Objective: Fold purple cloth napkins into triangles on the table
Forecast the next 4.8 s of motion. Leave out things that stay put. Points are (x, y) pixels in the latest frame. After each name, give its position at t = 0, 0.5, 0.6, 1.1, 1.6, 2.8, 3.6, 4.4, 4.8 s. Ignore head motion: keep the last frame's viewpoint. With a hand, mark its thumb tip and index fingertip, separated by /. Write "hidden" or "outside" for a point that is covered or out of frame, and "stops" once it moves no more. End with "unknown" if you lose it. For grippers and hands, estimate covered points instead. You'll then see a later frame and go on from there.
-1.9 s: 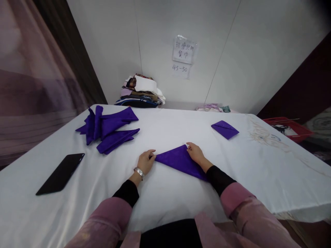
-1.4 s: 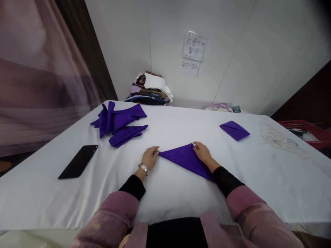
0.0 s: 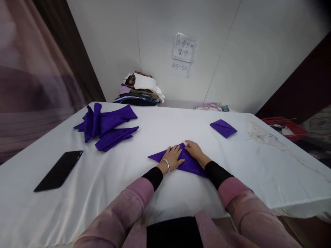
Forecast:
purple triangular cloth napkin: (182, 160) (174, 158) stops
right hand: (187, 147)/(184, 141) (170, 159)/(173, 147) (173, 160)/(176, 147) (190, 168)/(193, 156) (202, 174)/(207, 160) (175, 154)/(179, 145) unknown

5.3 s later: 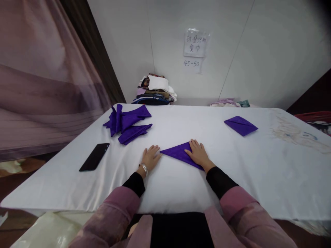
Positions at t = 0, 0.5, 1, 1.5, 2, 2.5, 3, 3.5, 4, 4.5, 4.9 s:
purple triangular cloth napkin: (184, 153) (184, 153) (184, 158) (188, 158) (191, 157) stops
left hand: (161, 154)/(160, 148) (162, 153)/(162, 154) (167, 157)/(167, 157) (192, 162)/(187, 148) (188, 162)/(187, 149) unknown
right hand: (186, 150)/(189, 141) (185, 151)/(188, 142) (186, 155)/(186, 145) (187, 153)/(187, 143) (187, 163)/(188, 149) (215, 173)/(218, 157) (211, 181)/(209, 164) (196, 179)/(195, 160) (188, 168)/(189, 153) unknown

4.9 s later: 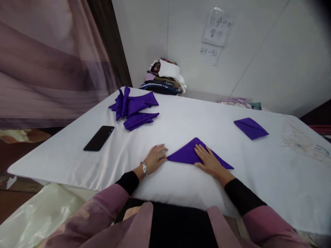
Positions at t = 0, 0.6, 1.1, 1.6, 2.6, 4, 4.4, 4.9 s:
purple triangular cloth napkin: (194, 154) (194, 155) (196, 154) (196, 153) (189, 148) (190, 152) (193, 150) (192, 148)
left hand: (166, 158)/(166, 161) (166, 159)/(170, 158) (194, 173)/(192, 155) (192, 171)/(192, 153) (188, 166)/(182, 150) (181, 146)/(176, 150) (180, 145)/(180, 143) (180, 143)/(180, 142)
right hand: (195, 164)/(193, 148) (196, 167)/(194, 150) (196, 167)/(194, 149) (210, 164)/(209, 148) (194, 163)/(191, 151) (193, 160)/(190, 159) (206, 148)/(205, 145) (204, 144)/(206, 137)

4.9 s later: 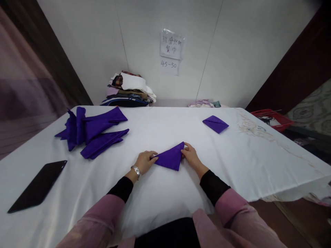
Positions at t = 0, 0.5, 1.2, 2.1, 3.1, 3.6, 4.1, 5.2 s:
purple triangular cloth napkin: (172, 158) (172, 158) (173, 158) (172, 155) (172, 154) (171, 154) (169, 162) (168, 164)
left hand: (157, 157)/(158, 155) (157, 158)/(158, 156) (155, 156)/(155, 154) (155, 155)/(155, 154) (156, 155)/(156, 155) (152, 155)/(153, 153) (162, 156)/(161, 151) (174, 166)/(168, 156)
right hand: (181, 150)/(182, 143) (180, 146)/(181, 144) (183, 146)/(185, 147) (183, 143)/(183, 140) (181, 142)/(180, 137) (183, 142)/(179, 139) (183, 154)/(182, 154) (171, 159)/(171, 149)

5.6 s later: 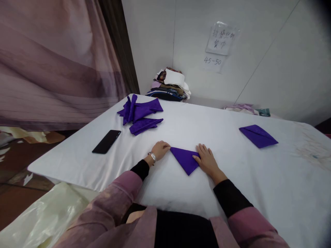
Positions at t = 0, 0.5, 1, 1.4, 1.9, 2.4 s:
left hand: (169, 147)/(170, 147) (173, 148)/(171, 151) (170, 153)/(169, 154) (169, 154)/(169, 155) (166, 152)/(170, 148) (168, 152)/(171, 152)

